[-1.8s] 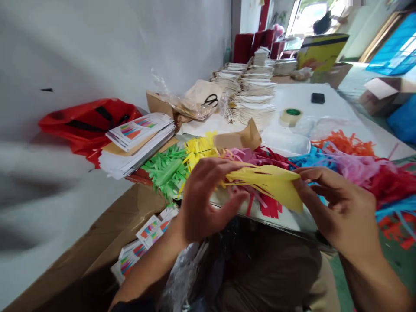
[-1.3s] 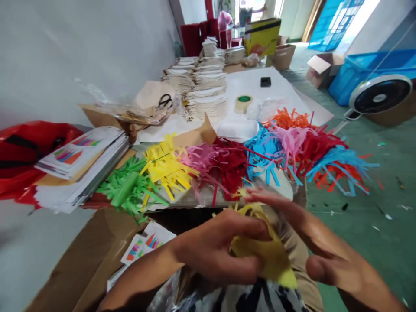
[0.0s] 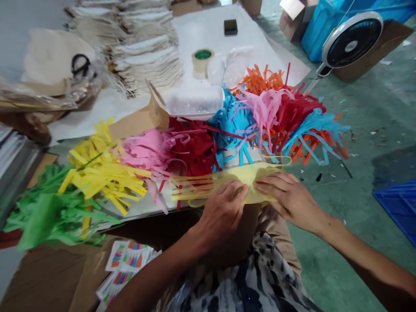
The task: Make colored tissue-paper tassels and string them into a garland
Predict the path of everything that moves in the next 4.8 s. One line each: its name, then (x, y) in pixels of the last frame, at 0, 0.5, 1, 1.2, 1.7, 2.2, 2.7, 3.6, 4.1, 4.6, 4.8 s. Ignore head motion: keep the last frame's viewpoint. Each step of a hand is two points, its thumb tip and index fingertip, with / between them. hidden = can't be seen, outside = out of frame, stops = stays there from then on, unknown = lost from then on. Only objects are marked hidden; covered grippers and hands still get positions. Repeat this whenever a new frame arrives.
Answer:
yellow fringed tissue-paper tassel: (246, 182) (243, 178) (243, 177) (243, 177) (256, 174) (252, 172) (240, 177) (249, 183) (247, 183) (242, 182) (246, 181)
left hand: (241, 202)/(248, 188) (228, 182)/(224, 191) (228, 177)/(223, 186) (227, 177)/(223, 185) (241, 187)/(253, 182) (243, 192)/(252, 185) (195, 182)/(205, 187) (232, 186)/(230, 190) (228, 182)/(225, 187) (231, 183)/(232, 179) (236, 193)/(245, 188)
right hand: (264, 199)/(253, 188) (261, 173)/(264, 174) (259, 170)/(264, 171) (259, 169)/(265, 171) (278, 171)/(273, 162) (265, 197)/(254, 181) (267, 190)/(259, 178) (273, 183)/(274, 185) (268, 178)/(274, 184) (258, 197)/(247, 183) (259, 197)/(249, 182)

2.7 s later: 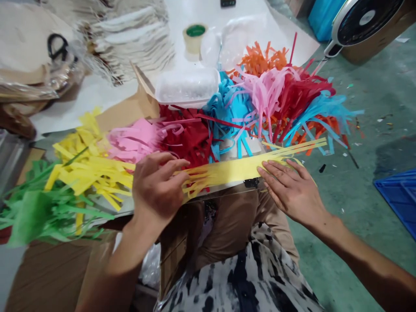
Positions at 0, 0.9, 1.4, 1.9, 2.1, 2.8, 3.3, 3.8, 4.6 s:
yellow fringed tissue-paper tassel: (237, 170) (247, 176) (245, 176) (239, 175) (244, 174) (252, 172) (250, 171) (246, 172) (246, 171)
left hand: (188, 176)/(200, 181) (229, 179)/(227, 184) (225, 175)/(221, 181) (228, 176)/(229, 172) (233, 186)/(243, 182) (238, 180)/(244, 176) (239, 178)/(240, 177) (229, 174)/(228, 177) (230, 179)/(237, 176)
right hand: (267, 183)/(258, 170) (273, 175)/(274, 178) (268, 170)/(274, 176) (256, 190)/(244, 176) (258, 190)/(247, 175) (266, 179)/(258, 171) (263, 172)/(262, 174) (264, 169)/(268, 169) (270, 177)/(254, 175)

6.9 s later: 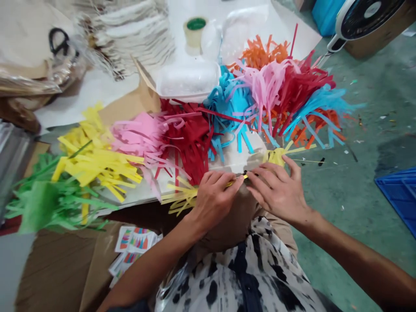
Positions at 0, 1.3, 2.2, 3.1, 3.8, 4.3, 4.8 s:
yellow fringed tissue-paper tassel: (245, 176) (218, 206) (178, 206) (197, 206) (205, 205) (201, 209) (205, 206)
left hand: (237, 187)/(245, 179) (225, 188)/(222, 190) (174, 191)/(177, 195) (194, 197)/(199, 195) (203, 202)/(208, 203) (203, 203)/(207, 205) (209, 205)/(201, 192)
right hand: (255, 185)/(242, 182) (222, 174)/(224, 184) (193, 95)/(192, 94) (199, 189)/(200, 187) (210, 200)/(210, 199) (211, 200)/(207, 200) (213, 198)/(213, 198)

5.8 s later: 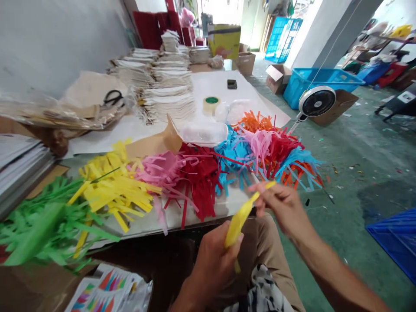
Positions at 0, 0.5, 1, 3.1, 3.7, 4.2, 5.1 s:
yellow fringed tissue-paper tassel: (240, 218) (239, 139) stops
yellow fringed tissue-paper sheet: hidden hidden hidden (151, 199) (263, 304) (271, 293) (249, 205)
left hand: (239, 234)/(237, 245) (170, 233)/(174, 239) (83, 230)/(89, 225) (75, 269)/(31, 253) (258, 298)/(262, 292) (267, 264)/(250, 263) (241, 224)/(254, 209)
right hand: (257, 188)/(253, 199) (239, 178)/(242, 162) (90, 278)/(112, 265) (175, 202)/(163, 201) (277, 309)/(249, 242) (283, 282)/(263, 247) (260, 227)/(249, 204)

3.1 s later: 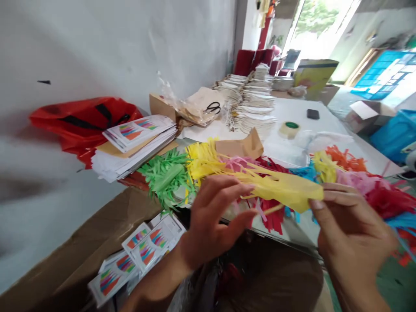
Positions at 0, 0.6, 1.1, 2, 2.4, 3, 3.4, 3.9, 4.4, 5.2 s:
yellow fringed tissue-paper sheet: (286, 189) outside outside (331, 243) (329, 242) (321, 238) (318, 237) (323, 238) (326, 238) (327, 237)
left hand: (254, 210)/(251, 188) outside outside/(369, 302) (318, 258)/(337, 251) (314, 241)/(313, 242) (300, 229)/(294, 231) (296, 222)/(288, 224) (322, 262)/(329, 246) (320, 259)/(326, 244) (326, 259)/(332, 245)
right hand: (308, 200)/(315, 195) outside/(379, 277) outside/(377, 298) (345, 277)/(334, 242) (355, 259)/(342, 251) (343, 250)/(347, 254) (341, 249)/(348, 254) (344, 248)/(347, 252) (374, 266)/(354, 238) (340, 257)/(331, 246)

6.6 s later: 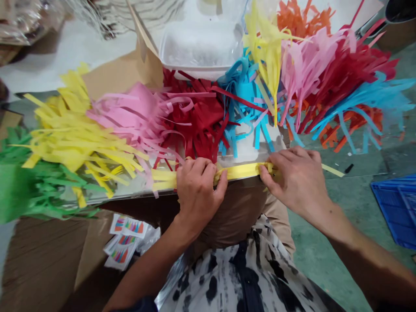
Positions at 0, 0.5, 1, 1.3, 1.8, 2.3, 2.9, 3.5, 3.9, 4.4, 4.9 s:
yellow fringed tissue-paper sheet: (242, 172) (255, 170) (239, 174) (250, 170) (249, 169) (242, 168) (239, 169) (249, 167) (246, 166) (243, 166) (247, 165)
left hand: (223, 171)/(217, 177) (239, 177)/(251, 175) (181, 180)/(192, 179) (246, 179)/(246, 176) (236, 175)/(234, 176) (225, 168)/(218, 173) (205, 172)/(213, 175) (245, 172)/(242, 172) (244, 168)/(240, 171) (231, 168)/(225, 170) (228, 168)/(241, 163)
right hand: (260, 167)/(267, 169) (329, 168)/(321, 146) (264, 183)/(256, 177) (265, 177)/(259, 174) (264, 168)/(265, 167) (262, 161)/(267, 164) (273, 175)/(263, 168) (258, 167)/(257, 166) (253, 168)/(251, 168) (256, 162)/(260, 163) (262, 163)/(254, 163)

